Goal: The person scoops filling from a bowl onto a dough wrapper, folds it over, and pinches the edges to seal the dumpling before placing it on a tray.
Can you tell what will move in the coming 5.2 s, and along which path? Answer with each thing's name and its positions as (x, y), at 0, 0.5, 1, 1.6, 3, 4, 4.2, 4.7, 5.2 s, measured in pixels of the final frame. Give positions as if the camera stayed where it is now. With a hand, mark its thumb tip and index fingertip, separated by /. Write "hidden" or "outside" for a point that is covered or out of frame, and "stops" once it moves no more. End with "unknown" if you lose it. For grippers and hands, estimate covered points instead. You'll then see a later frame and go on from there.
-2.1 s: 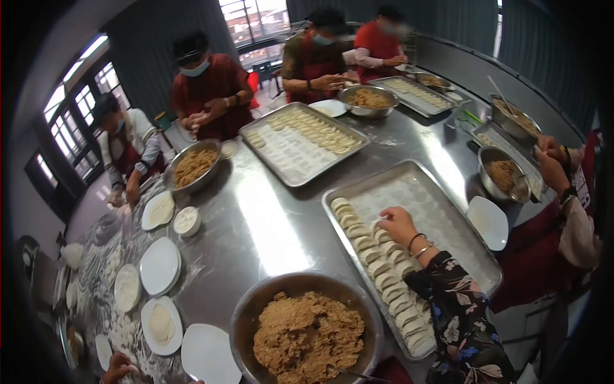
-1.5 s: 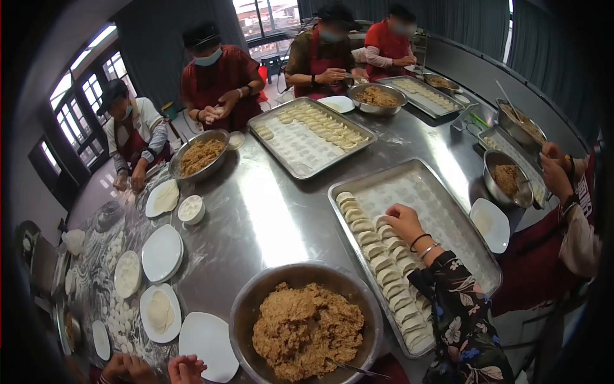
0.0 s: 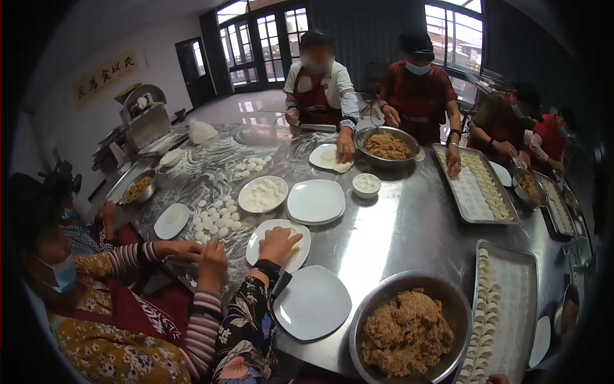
stack of dough wrappers: (286, 244) (309, 310) (316, 308) (310, 306) stops
round dough wrapper: hidden hidden (307, 306) (309, 343) (323, 370) (379, 378) (371, 376) (369, 379) (338, 368)
flat metal filling spatula: outside outside (428, 383) (442, 372) (425, 360) outside outside outside (428, 366)
left hand: (297, 245)/(291, 233) (299, 297)/(295, 285) (311, 317)/(301, 312) (295, 341)/(298, 332) (312, 370)/(320, 357) (346, 374)/(381, 362) (339, 376)/(374, 360) (335, 380)/(369, 363) (305, 367)/(332, 354)
right hand: (489, 383)/(491, 378) outside outside/(451, 383) outside/(449, 380) (439, 373)/(436, 366) outside outside outside outside/(443, 383)

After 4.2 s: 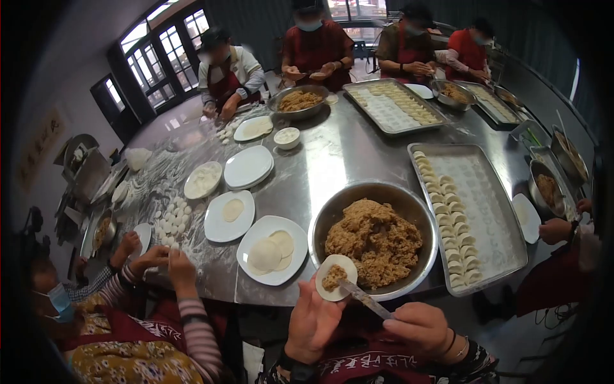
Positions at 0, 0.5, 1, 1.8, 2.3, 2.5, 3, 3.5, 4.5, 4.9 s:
round dough wrapper: (336, 277) (337, 283) (307, 287) (308, 289) (307, 290) (307, 291) (307, 292) (341, 285) (353, 299) (301, 292)
flat metal filling spatula: (366, 300) (382, 287) (399, 259) (394, 259) (396, 260) (398, 260) (391, 256) (381, 291) (385, 294) (433, 256)
left hand: (298, 280)/(334, 264) (298, 288)/(332, 269) (273, 292)/(297, 275) stops
right hand: (393, 332)/(384, 324) (421, 282)/(411, 280) (422, 275)/(421, 266) (419, 275)/(416, 267) (421, 269)/(416, 262) (414, 265)/(409, 259) (418, 258)/(410, 254) (408, 316)/(403, 307) (427, 281)/(419, 281) (455, 266)/(451, 261)

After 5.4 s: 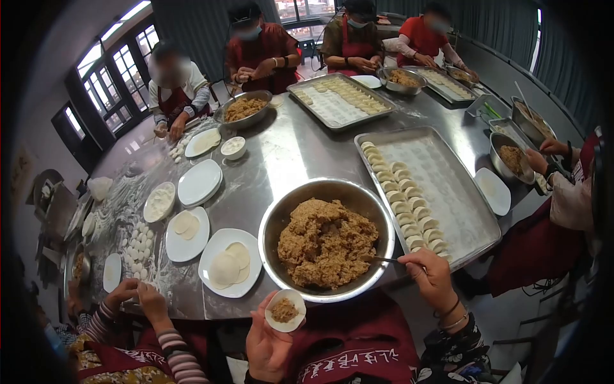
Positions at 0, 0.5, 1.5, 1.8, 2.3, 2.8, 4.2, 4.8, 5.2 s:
round dough wrapper: (285, 310) (295, 315) (287, 315) (292, 315) (296, 325) (293, 321) (289, 320) (286, 319) (284, 313)
flat metal filling spatula: (386, 259) (371, 272) (356, 259) (355, 259) (362, 257) (380, 257) (378, 244) (383, 262) (387, 255)
left hand: (247, 311)/(273, 294) (258, 314)/(287, 299) (254, 314)/(279, 300) (260, 315)/(285, 300) (264, 325)/(289, 309) (260, 320)/(284, 305) (255, 319)/(278, 306) (253, 318)/(276, 305) (251, 312)/(275, 298)
right hand: (410, 266)/(404, 261) (383, 275)/(379, 270) (382, 260)/(377, 257) (369, 261)/(366, 257) (383, 254)/(379, 251) (390, 260)/(387, 256) (385, 252)/(380, 243) (399, 268)/(395, 262) (406, 257)/(400, 253)

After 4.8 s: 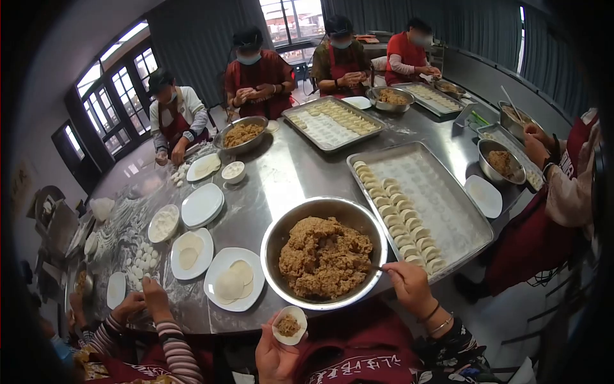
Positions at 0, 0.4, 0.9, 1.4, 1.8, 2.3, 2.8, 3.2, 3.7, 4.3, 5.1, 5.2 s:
round dough wrapper: (289, 325) (287, 320) (292, 318) (292, 318) (293, 319) (297, 318) (294, 317) (299, 312) (328, 325) (328, 320) stops
flat metal filling spatula: (376, 268) (379, 262) (368, 267) (363, 263) (375, 261) (375, 262) (371, 263) (375, 267) stops
right hand: (391, 272)/(386, 267) (396, 262)/(391, 259) (384, 266)/(378, 264) (382, 264)/(376, 261) (393, 261)/(387, 260) (392, 262)/(386, 260) (388, 262)/(381, 261) (397, 269)/(400, 257) (339, 340)/(337, 335) (341, 319)/(343, 312) stops

